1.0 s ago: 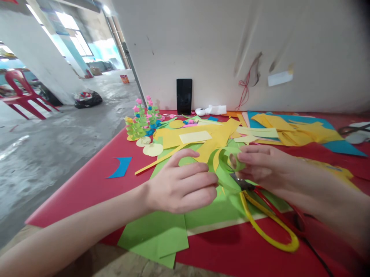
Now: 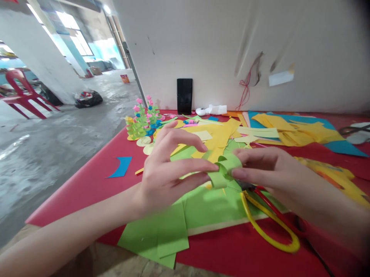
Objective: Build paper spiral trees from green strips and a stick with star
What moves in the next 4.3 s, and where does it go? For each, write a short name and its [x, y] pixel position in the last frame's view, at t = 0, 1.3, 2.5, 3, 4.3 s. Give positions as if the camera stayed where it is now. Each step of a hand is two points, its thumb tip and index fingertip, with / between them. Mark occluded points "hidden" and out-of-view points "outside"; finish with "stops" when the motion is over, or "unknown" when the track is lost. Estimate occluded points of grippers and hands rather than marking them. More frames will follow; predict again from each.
curled green paper strip: [225, 170] [227, 170] [214, 171] [213, 172] [223, 165]
left hand: [213, 171]/[216, 169] [224, 198]/[231, 147] [223, 183]/[219, 163] [227, 196]/[219, 145] [208, 158]/[224, 159]
right hand: [230, 176]/[235, 174] [242, 174]/[237, 188] [228, 175]/[226, 180] [229, 166]/[232, 172] [241, 155]/[242, 159]

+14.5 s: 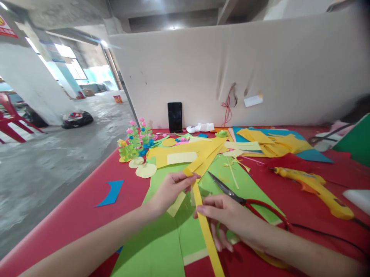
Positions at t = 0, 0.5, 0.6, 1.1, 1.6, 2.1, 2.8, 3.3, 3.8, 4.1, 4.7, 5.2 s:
pale yellow paper rectangle: [182, 158] [182, 158] [185, 157] [184, 151] [185, 152] [212, 186] [181, 148] [179, 148] [131, 151] [112, 160] [115, 163] [132, 161]
left hand: [196, 177]/[200, 181] [183, 168]/[194, 162] [182, 164]/[186, 157] [176, 151]/[175, 154] [178, 152]/[176, 153] [201, 186]/[206, 188] [174, 147]/[173, 151] [174, 146]/[174, 149] [129, 160]/[127, 160] [112, 168]/[110, 169] [116, 169]/[115, 168] [133, 171]/[131, 169]
right hand: [196, 209]/[200, 220] [197, 207]/[199, 221] [197, 211]/[199, 225] [198, 213]/[198, 228] [197, 214]/[198, 229] [196, 218]/[198, 236] [196, 220]/[199, 238] [196, 221]/[198, 239] stops

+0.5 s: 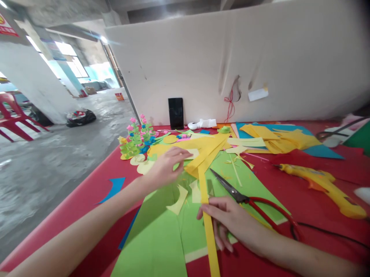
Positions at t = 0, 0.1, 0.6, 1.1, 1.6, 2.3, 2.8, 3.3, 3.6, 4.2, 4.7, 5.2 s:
long yellow paper strip: [208, 223] [209, 226] [209, 228] [209, 229] [209, 234] [207, 230] stops
pale yellow paper rectangle: [190, 154] [187, 154] [186, 148] [186, 149] [214, 184] [183, 145] [180, 145] [131, 148] [113, 158] [116, 160] [132, 159] [191, 159]
left hand: [184, 165]/[195, 159] [183, 161]/[188, 154] [177, 148]/[176, 151] [179, 149]/[177, 150] [203, 183]/[208, 186] [175, 144]/[174, 148] [175, 143]/[175, 146] [129, 158]/[128, 157] [113, 166]/[111, 166] [117, 166]/[116, 165] [134, 168]/[132, 167] [186, 160]/[181, 160]
right hand: [199, 206]/[200, 219] [199, 209]/[201, 223] [200, 211]/[200, 226] [199, 212]/[200, 227] [198, 217]/[200, 235] [198, 218]/[200, 236] [198, 219]/[200, 237] stops

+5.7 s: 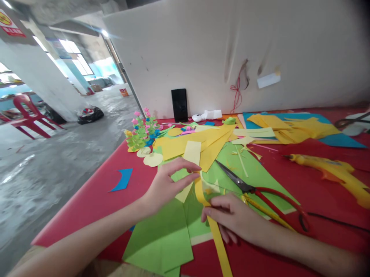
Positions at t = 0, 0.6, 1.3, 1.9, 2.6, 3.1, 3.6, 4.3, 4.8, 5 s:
long yellow paper strip: [213, 225] [213, 223] [216, 222] [211, 222] [180, 215] [203, 230] [208, 204] [213, 195] [211, 192] [195, 214]
left hand: [198, 174]/[199, 172] [200, 182]/[204, 184] unknown
right hand: [202, 210]/[204, 224] [203, 203]/[203, 218] [206, 202]/[204, 214] [206, 196]/[207, 209] [212, 193]/[209, 188] [213, 206]/[218, 207] [210, 199]/[218, 204] [208, 202]/[213, 204] [209, 194]/[213, 199] [209, 194]/[212, 200]

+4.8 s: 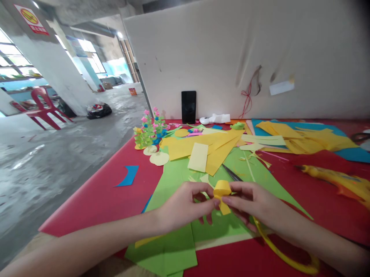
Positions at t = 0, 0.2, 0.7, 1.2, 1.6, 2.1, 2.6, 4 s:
long yellow paper strip: [220, 196] [202, 217] [197, 215] [196, 215] [196, 214] [198, 211] [204, 215] [237, 216]
left hand: [223, 202]/[218, 208] [224, 202]/[218, 207] [221, 193]/[218, 198] [219, 192]/[214, 198] [218, 190]/[219, 196] [219, 190]/[219, 196] [222, 199]/[221, 207] [225, 197]/[224, 196]
right hand: [219, 197]/[221, 204] [218, 197]/[220, 204] [218, 200]/[224, 206] [221, 197]/[226, 202] [222, 196]/[226, 201] [222, 192]/[226, 204] [218, 213]/[224, 201] [219, 202]/[226, 199]

